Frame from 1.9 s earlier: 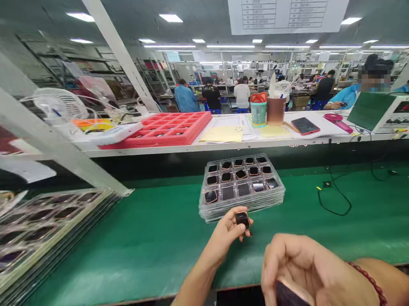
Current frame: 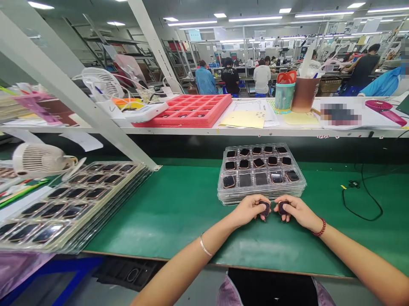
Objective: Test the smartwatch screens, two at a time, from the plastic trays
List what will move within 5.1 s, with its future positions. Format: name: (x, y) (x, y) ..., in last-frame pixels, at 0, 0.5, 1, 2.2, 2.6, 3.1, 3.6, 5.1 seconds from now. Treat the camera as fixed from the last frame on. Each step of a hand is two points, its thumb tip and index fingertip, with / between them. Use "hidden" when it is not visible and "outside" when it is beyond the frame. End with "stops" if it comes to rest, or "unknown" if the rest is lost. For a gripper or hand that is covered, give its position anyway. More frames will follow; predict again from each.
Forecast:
square smartwatch with rose-gold rim: (265, 209) (263, 208) (267, 206) (268, 211) (268, 208) (264, 210) (245, 179) (245, 179)
square smartwatch with rose-gold rim: (283, 208) (281, 210) (279, 208) (279, 210) (279, 209) (280, 212) (261, 179) (261, 179)
square smartwatch with rose-gold rim: (277, 177) (277, 177) (277, 177) (277, 177) (277, 177) (277, 177) hidden (269, 213)
square smartwatch with rose-gold rim: (291, 175) (291, 175) (291, 175) (291, 175) (291, 175) (291, 175) (291, 175) (286, 213)
left hand: (268, 209)/(271, 206) (267, 214)/(269, 205) (266, 207)/(270, 195) (269, 214)/(270, 204) (269, 211)/(270, 203) (268, 216)/(270, 207) (247, 175)/(250, 174) (273, 214)/(277, 211)
right hand: (280, 207)/(274, 203) (281, 215)/(274, 204) (282, 210)/(273, 197) (282, 214)/(273, 204) (282, 212)/(273, 202) (280, 218)/(273, 209) (262, 173)/(258, 173) (283, 211)/(284, 210)

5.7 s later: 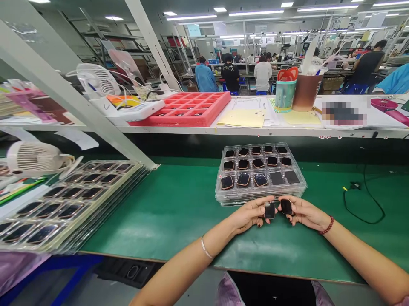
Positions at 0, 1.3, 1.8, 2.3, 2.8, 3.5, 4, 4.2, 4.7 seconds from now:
left hand: (268, 209)/(274, 198) (272, 214)/(273, 205) (271, 213)/(272, 207) (272, 213)/(273, 208) (272, 215)/(273, 206) (272, 215)/(272, 208) (269, 206)/(273, 208) (271, 216)/(273, 205) (270, 213)/(274, 209)
right hand: (291, 208)/(280, 199) (283, 212)/(279, 207) (282, 210)/(279, 209) (282, 211)/(278, 209) (282, 217)/(277, 209) (283, 217)/(275, 210) (284, 208)/(277, 210) (283, 217)/(277, 208) (282, 214)/(276, 211)

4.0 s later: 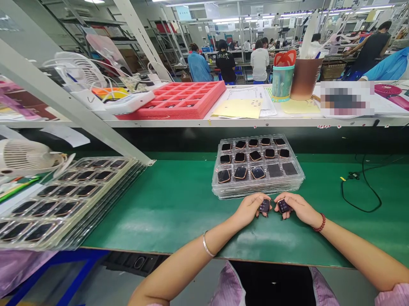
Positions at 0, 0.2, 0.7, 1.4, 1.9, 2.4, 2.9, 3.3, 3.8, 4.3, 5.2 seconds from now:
left hand: (266, 198)/(271, 200) (269, 208)/(271, 197) (267, 205)/(272, 201) (267, 205)/(272, 201) (267, 207)/(269, 197) (266, 208)/(269, 197) (266, 209)/(269, 197) (260, 211)/(269, 196) (266, 208)/(269, 197) (266, 207)/(269, 198) (267, 198)/(270, 201)
right hand: (282, 200)/(275, 202) (280, 208)/(274, 200) (280, 205)/(273, 202) (280, 206)/(273, 203) (281, 210)/(272, 200) (281, 210)/(272, 202) (281, 211)/(271, 202) (283, 212)/(272, 199) (282, 211)/(272, 199) (281, 209)/(272, 201) (280, 205)/(276, 207)

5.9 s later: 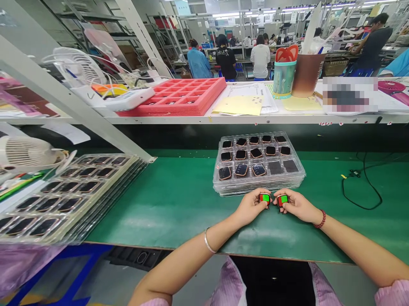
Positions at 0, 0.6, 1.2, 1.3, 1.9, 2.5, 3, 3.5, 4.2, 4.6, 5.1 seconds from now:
square smartwatch with rose-gold rim: (282, 201) (280, 200) (285, 201) (286, 200) (285, 200) (282, 200) (281, 200) (282, 196) (286, 189) (287, 189) (284, 197)
left hand: (269, 204)/(271, 194) (267, 204)/(270, 192) (270, 205)/(273, 194) (270, 206)/(272, 194) (267, 199)/(273, 192) (268, 204)/(271, 194) (267, 205)/(270, 193) (269, 209)/(270, 189) (269, 206)/(273, 195) (258, 184)/(272, 200) (270, 202)/(273, 190)
right hand: (281, 207)/(275, 197) (281, 206)/(274, 195) (280, 204)/(277, 202) (280, 204)/(278, 202) (282, 203)/(277, 199) (283, 206)/(275, 196) (283, 207)/(274, 195) (284, 209)/(277, 187) (290, 183)/(278, 195) (290, 183)/(278, 194) (285, 204)/(278, 193)

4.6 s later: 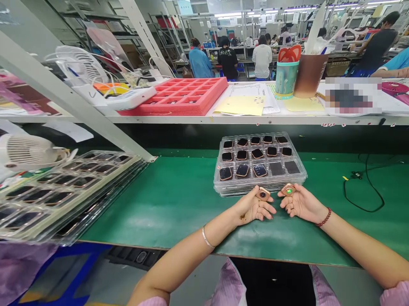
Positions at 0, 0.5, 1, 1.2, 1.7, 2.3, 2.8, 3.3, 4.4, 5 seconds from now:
square smartwatch with rose-gold rim: (263, 195) (265, 196) (268, 199) (268, 201) (268, 202) (267, 203) (268, 203) (268, 203) (268, 202) (285, 277)
square smartwatch with rose-gold rim: (289, 190) (286, 199) stops
left hand: (259, 185)/(273, 201) (271, 204)/(274, 191) (270, 212)/(273, 193) (270, 213)/(273, 193) (272, 209)/(275, 196) (272, 208)/(275, 196) (272, 210)/(275, 197) (273, 208)/(275, 198) (268, 211)/(274, 196) outside/(305, 274)
right hand: (292, 185)/(279, 196) (287, 205)/(279, 194) (285, 207)/(280, 194) (283, 207)/(280, 197) (283, 209)/(279, 198) (283, 207)/(279, 198) (284, 209)/(278, 199) (283, 209)/(278, 200) (286, 212)/(278, 201) (283, 209)/(279, 198)

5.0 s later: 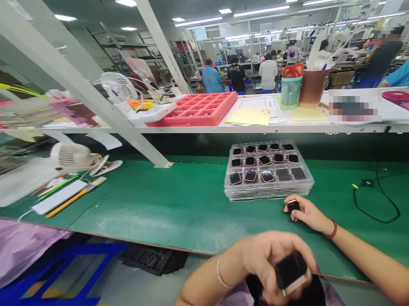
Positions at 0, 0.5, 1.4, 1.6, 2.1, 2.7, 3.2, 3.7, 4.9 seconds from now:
square smartwatch with rose-gold rim: (291, 272) (293, 302) (267, 201) (270, 203) (272, 206) (276, 210) (275, 205) (275, 201) (278, 206)
square smartwatch with rose-gold rim: (293, 206) (292, 208) (292, 201) (291, 201) (350, 239) (297, 202) (292, 205) stops
left hand: (272, 297)/(311, 271) outside/(307, 300) (272, 209)/(273, 197) (273, 209)/(275, 198) unknown
right hand: (291, 214)/(286, 203) (297, 203)/(286, 200) (291, 203)/(284, 191) (291, 205)/(284, 193) (363, 269)/(318, 218) (305, 214)/(292, 196) (292, 209)/(284, 199) (292, 208)/(284, 195) (295, 211)/(285, 199)

